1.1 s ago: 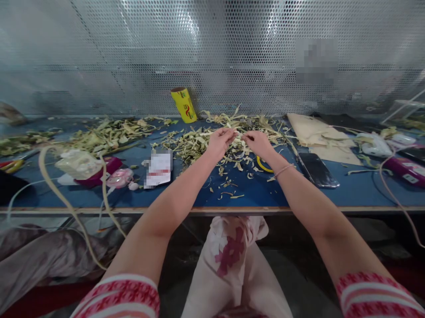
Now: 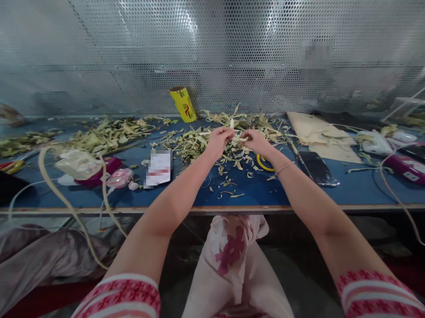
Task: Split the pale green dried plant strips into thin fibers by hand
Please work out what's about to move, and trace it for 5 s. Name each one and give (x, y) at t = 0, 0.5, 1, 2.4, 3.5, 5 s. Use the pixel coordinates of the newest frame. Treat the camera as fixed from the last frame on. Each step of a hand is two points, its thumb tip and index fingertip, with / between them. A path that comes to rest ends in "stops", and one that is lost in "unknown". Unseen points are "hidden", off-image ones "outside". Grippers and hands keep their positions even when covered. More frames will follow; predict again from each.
pale green dried plant strip: (234, 129) (238, 130) (239, 137) (240, 134) (238, 140) (239, 136)
left hand: (234, 130)/(233, 133) (237, 134)/(233, 136) (246, 146)/(241, 147) (235, 126)/(237, 140) (242, 138)/(241, 142) (240, 130)/(237, 136)
right hand: (239, 143)/(242, 138) (245, 131)/(246, 137) (238, 135)/(240, 137) (243, 127)/(243, 138) (233, 138)/(236, 142) (239, 138)/(243, 140)

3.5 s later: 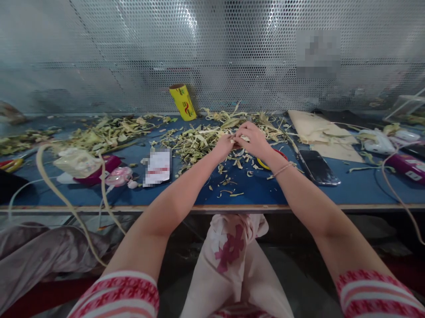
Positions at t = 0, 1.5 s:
left hand: (242, 137)/(241, 141) (240, 128)/(237, 134)

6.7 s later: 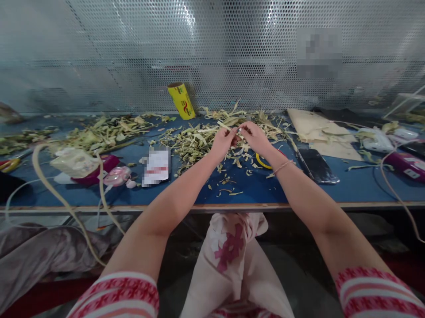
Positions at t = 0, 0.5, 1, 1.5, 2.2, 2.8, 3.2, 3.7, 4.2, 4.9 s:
pale green dried plant strip: (235, 129) (231, 128) (228, 128) (229, 128) (245, 127) (243, 125) (234, 121) (239, 130) (241, 130) (242, 129)
left hand: (239, 125)/(236, 135) (238, 124)/(236, 135) (231, 122)/(232, 129) (239, 125)/(239, 131) (248, 135)/(242, 136) (244, 132)/(238, 134) (234, 127)/(232, 127) (241, 132)/(237, 131) (247, 136)/(242, 137) (244, 133)/(236, 140)
right hand: (239, 130)/(238, 130) (235, 126)/(241, 124) (234, 125)/(241, 124) (242, 121)/(245, 122) (243, 124)/(247, 120) (246, 123)/(250, 121) (241, 136)/(237, 128) (241, 132)/(238, 134) (241, 129)/(240, 130) (246, 126)/(247, 121)

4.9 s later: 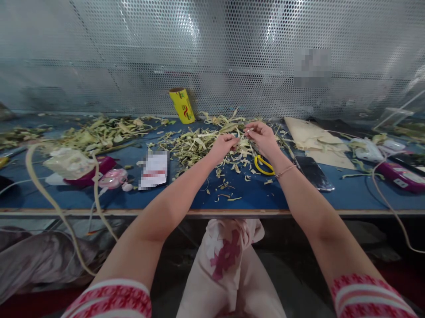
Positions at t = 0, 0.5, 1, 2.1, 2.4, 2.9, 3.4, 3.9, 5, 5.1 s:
left hand: (243, 139)/(235, 146) (244, 145)/(239, 149) (244, 135)/(238, 144) (249, 138)/(243, 144) (249, 140)/(243, 144) (244, 133)/(240, 137) (241, 133)/(238, 137) (239, 135)/(235, 132) stops
right hand: (245, 132)/(246, 128) (237, 139)/(234, 134) (241, 136)/(236, 132) (238, 131)/(238, 137) (237, 132)/(241, 137) (240, 130)/(242, 134) (235, 137)/(242, 140) (237, 137)/(241, 139) (240, 139)/(242, 138) (240, 138)/(243, 138)

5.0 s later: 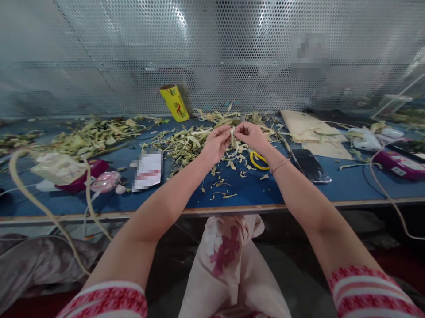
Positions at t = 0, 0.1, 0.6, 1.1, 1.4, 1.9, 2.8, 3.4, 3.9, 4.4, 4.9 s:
pale green dried plant strip: (232, 135) (233, 135) (233, 135) (233, 134) (235, 134) (235, 134) (237, 134) (230, 132) (229, 131) (233, 132) (226, 130)
right hand: (234, 134)/(236, 134) (234, 134)/(236, 134) (232, 134)/(233, 135) (230, 128)/(235, 130) (233, 126)/(237, 130) (234, 127)/(236, 130) (238, 120)/(239, 125) (234, 126)/(232, 129) (236, 124)/(237, 128) (244, 118)/(246, 123) (243, 117)/(244, 123)

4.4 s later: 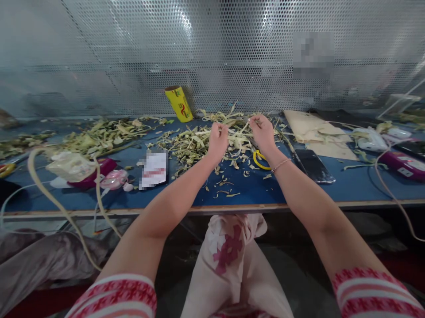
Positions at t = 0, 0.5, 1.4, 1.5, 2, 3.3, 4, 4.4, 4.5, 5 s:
left hand: (226, 122)/(222, 128) (218, 118)/(216, 126) (229, 122)/(229, 129) (229, 122)/(232, 133) (230, 123)/(230, 133) (232, 122)/(229, 131) (238, 126)/(236, 132) (241, 132)/(238, 136) (241, 135)/(237, 138) (239, 139)/(233, 141)
right hand: (248, 119)/(250, 123) (247, 117)/(248, 123) (234, 131)/(239, 139) (233, 129)/(237, 136) (234, 127)/(237, 136) (234, 123)/(237, 129) (238, 125)/(247, 132) (235, 129)/(246, 134) (235, 129)/(245, 134) (238, 128)/(241, 130)

